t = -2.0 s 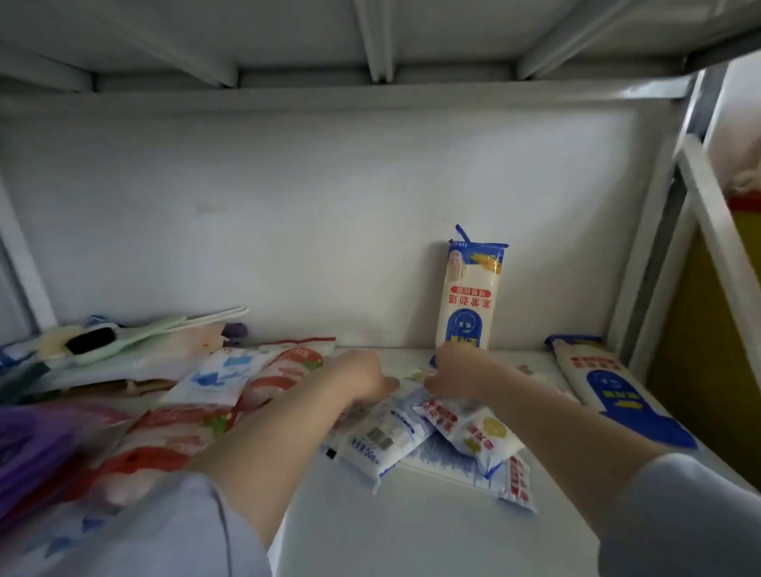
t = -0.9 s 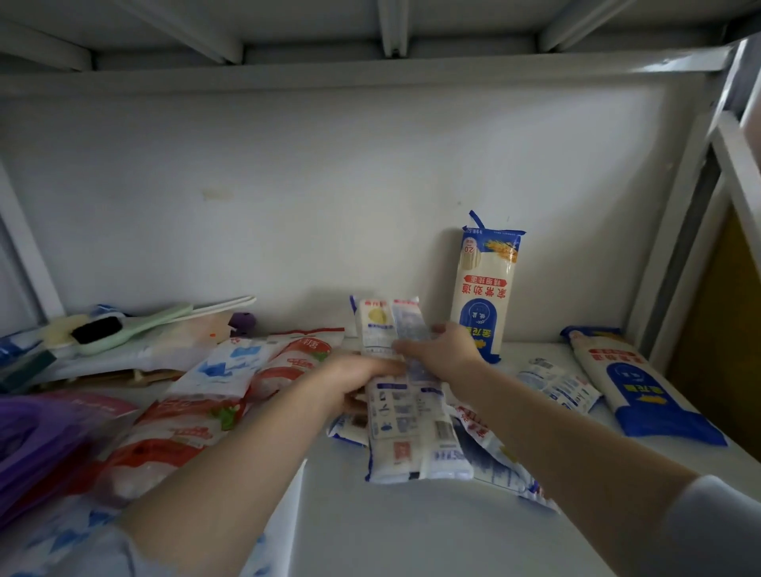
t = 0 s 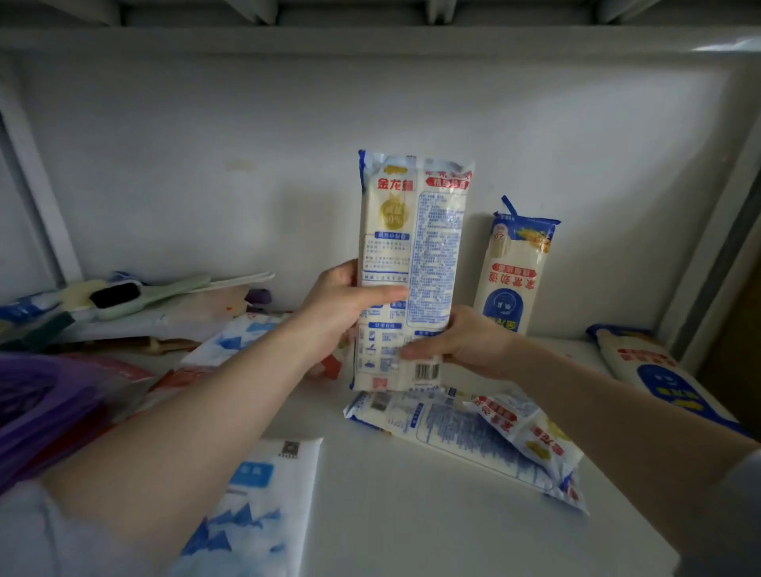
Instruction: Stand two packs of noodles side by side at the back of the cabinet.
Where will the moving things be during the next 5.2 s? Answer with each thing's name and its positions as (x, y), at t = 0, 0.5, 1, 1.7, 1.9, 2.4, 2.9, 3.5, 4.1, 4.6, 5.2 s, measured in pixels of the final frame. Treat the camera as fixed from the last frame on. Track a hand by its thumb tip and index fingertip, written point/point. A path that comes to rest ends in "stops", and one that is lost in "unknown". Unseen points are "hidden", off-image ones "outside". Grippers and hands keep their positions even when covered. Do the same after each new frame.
white noodle pack with printed back label: (408, 274) (393, 247) (394, 254) (394, 262) stops
left hand: (406, 295)/(403, 270) (376, 312)/(379, 293) (377, 310)/(378, 294) (378, 310)/(377, 294) (377, 310)/(374, 294) (365, 331)/(369, 307) (369, 328)/(374, 309) (371, 330)/(371, 314) (402, 323)/(408, 288) (471, 304)/(470, 287) (512, 309)/(486, 313)
right hand: (403, 359)/(392, 333) (389, 308)/(385, 293) (391, 308)/(390, 291) (401, 327)/(395, 310) (400, 326)/(396, 309) (403, 332)/(397, 314) (403, 332)/(398, 315) (400, 327)/(402, 311) (450, 328)/(440, 297) (534, 306)/(530, 279) (503, 319)/(516, 310)

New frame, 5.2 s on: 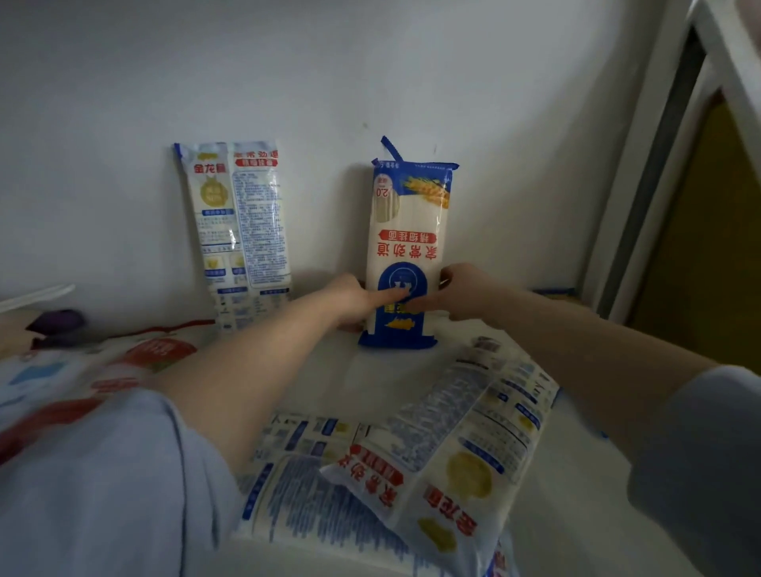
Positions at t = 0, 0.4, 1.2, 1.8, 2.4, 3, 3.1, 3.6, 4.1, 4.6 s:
blue and cream noodle pack with torn strip: (405, 255) (404, 256) (327, 290) (326, 288) (333, 291) (347, 261) (349, 257) (336, 248) stops
left hand: (412, 290)/(385, 298) (406, 302)/(389, 303) (331, 292)/(316, 253) (314, 175)/(310, 182) (306, 386)/(312, 324) (326, 359)/(316, 317) (328, 346)/(317, 316) (305, 329)/(309, 335) (302, 326)/(308, 334) (297, 332)/(309, 339)
right hand: (402, 305)/(421, 289) (392, 324)/(403, 299) (323, 325)/(323, 295) (315, 186)/(315, 197) (347, 370)/(343, 329) (355, 354)/(359, 313) (357, 346)/(360, 307) (349, 333)/(345, 297) (348, 334)/(344, 303) (354, 330)/(352, 309)

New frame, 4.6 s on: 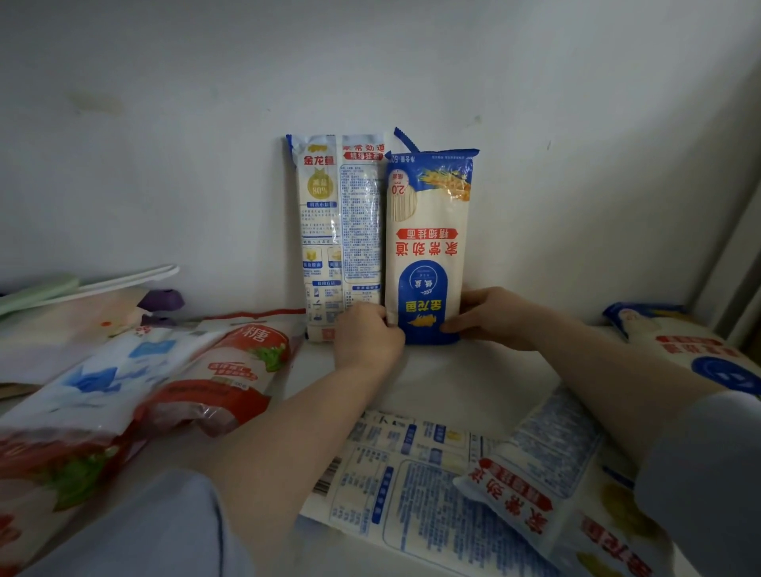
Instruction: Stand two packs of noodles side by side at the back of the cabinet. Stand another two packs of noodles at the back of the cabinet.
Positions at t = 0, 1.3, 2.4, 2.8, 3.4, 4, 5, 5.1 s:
blue and cream noodle pack with torn strip: (427, 249) (426, 247) (477, 246) stops
white noodle pack with printed back label: (577, 478) (577, 478) (577, 478) (590, 463) (578, 456) (603, 341) (631, 309) (632, 306)
left hand: (386, 329)/(396, 337) (382, 321)/(384, 337) (616, 412)/(553, 383) (630, 414)/(553, 389) (634, 410)/(525, 395) (652, 331)/(549, 283) (615, 117)/(615, 103) (604, 104)/(601, 99)
right hand: (443, 331)/(438, 310) (440, 329)/(447, 317) (717, 431)/(725, 393) (677, 425)/(722, 472) (625, 418)/(636, 445) (626, 295)/(623, 280) (674, 142)/(629, 165) (678, 130)/(654, 152)

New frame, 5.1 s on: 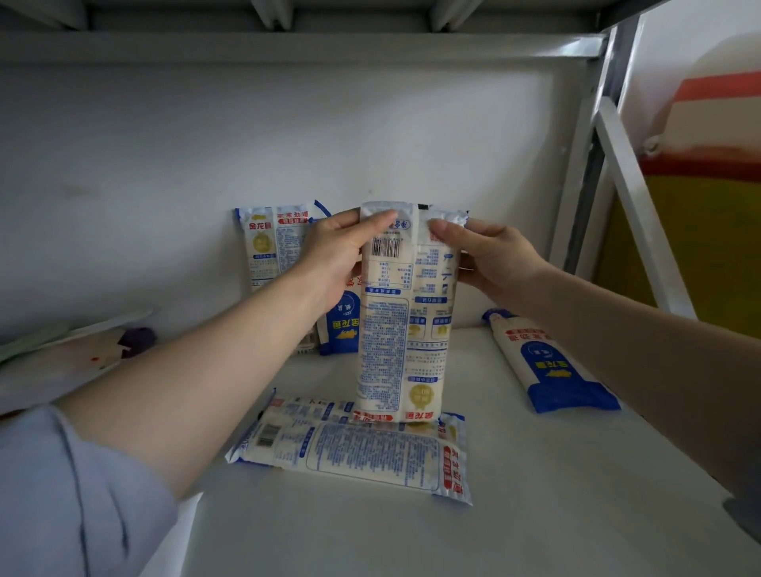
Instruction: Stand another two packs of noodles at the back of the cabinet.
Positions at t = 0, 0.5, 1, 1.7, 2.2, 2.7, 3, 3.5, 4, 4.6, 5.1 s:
white noodle pack with printed back label: (408, 315) (404, 315) (419, 295) (403, 277) stops
left hand: (396, 215)/(395, 213) (404, 365)/(396, 332) (395, 389)/(395, 363) (388, 338)/(386, 329) (382, 331)/(382, 341) (378, 333)/(379, 339) (375, 331)/(378, 336) (375, 332)/(378, 337) (383, 363)/(378, 357) (524, 370)/(498, 372) (537, 355)/(526, 354)
right hand: (431, 228)/(425, 237) (413, 406)/(401, 371) (425, 383)/(418, 353) (418, 343)/(411, 321) (417, 338)/(411, 319) (422, 341)/(418, 326) (421, 340)/(418, 327) (421, 341)/(420, 328) (428, 357)/(433, 336) (547, 377)/(557, 361) (542, 354)/(559, 355)

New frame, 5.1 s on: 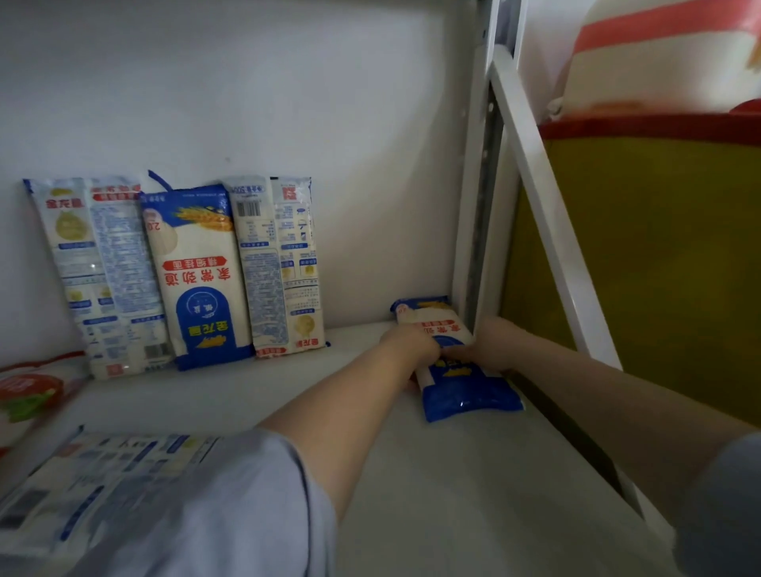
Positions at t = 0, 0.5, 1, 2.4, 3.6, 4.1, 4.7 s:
blue and cream noodle pack: (449, 356) (416, 348) (367, 297) (365, 270) (356, 262) stops
left hand: (439, 351)/(430, 350) (412, 337)/(413, 353) (362, 325)/(354, 311) (354, 336)/(345, 316) (329, 324)/(331, 324) (328, 327)/(332, 326) (333, 333)/(332, 330)
right hand: (440, 350)/(463, 349) (404, 334)/(412, 356) (362, 326)/(373, 308) (368, 339)/(371, 314) (382, 324)/(385, 314) (382, 328)/(384, 313) (378, 336)/(381, 316)

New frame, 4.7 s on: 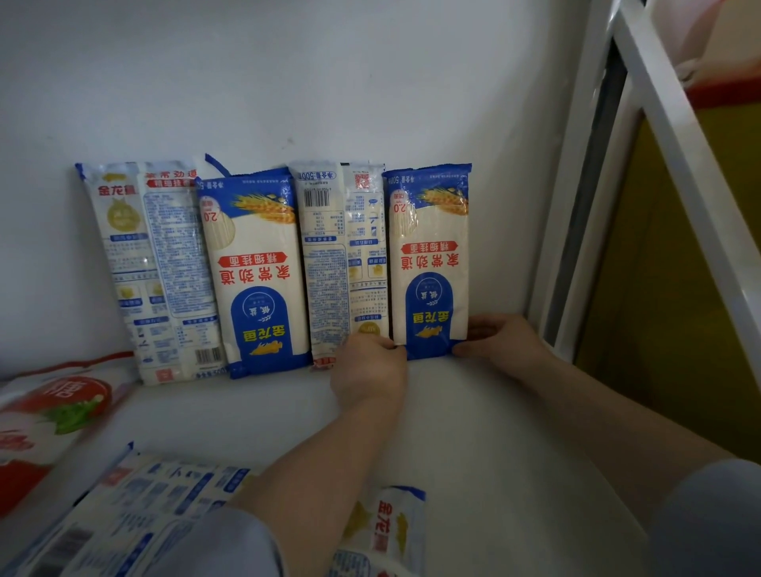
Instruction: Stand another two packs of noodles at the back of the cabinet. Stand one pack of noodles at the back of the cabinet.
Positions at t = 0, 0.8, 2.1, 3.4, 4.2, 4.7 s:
white noodle pack with printed back label: (190, 500) (190, 500) (190, 500) outside (304, 455) (408, 355)
left hand: (401, 343)/(398, 339) (395, 341)/(395, 337) outside/(182, 470) outside/(189, 548) (252, 502)/(235, 429) (314, 255)/(292, 191)
right hand: (453, 349)/(453, 324) (452, 345)/(454, 323) (295, 573)/(306, 459) outside/(250, 550) (393, 487)/(376, 401) (418, 489)/(425, 424)

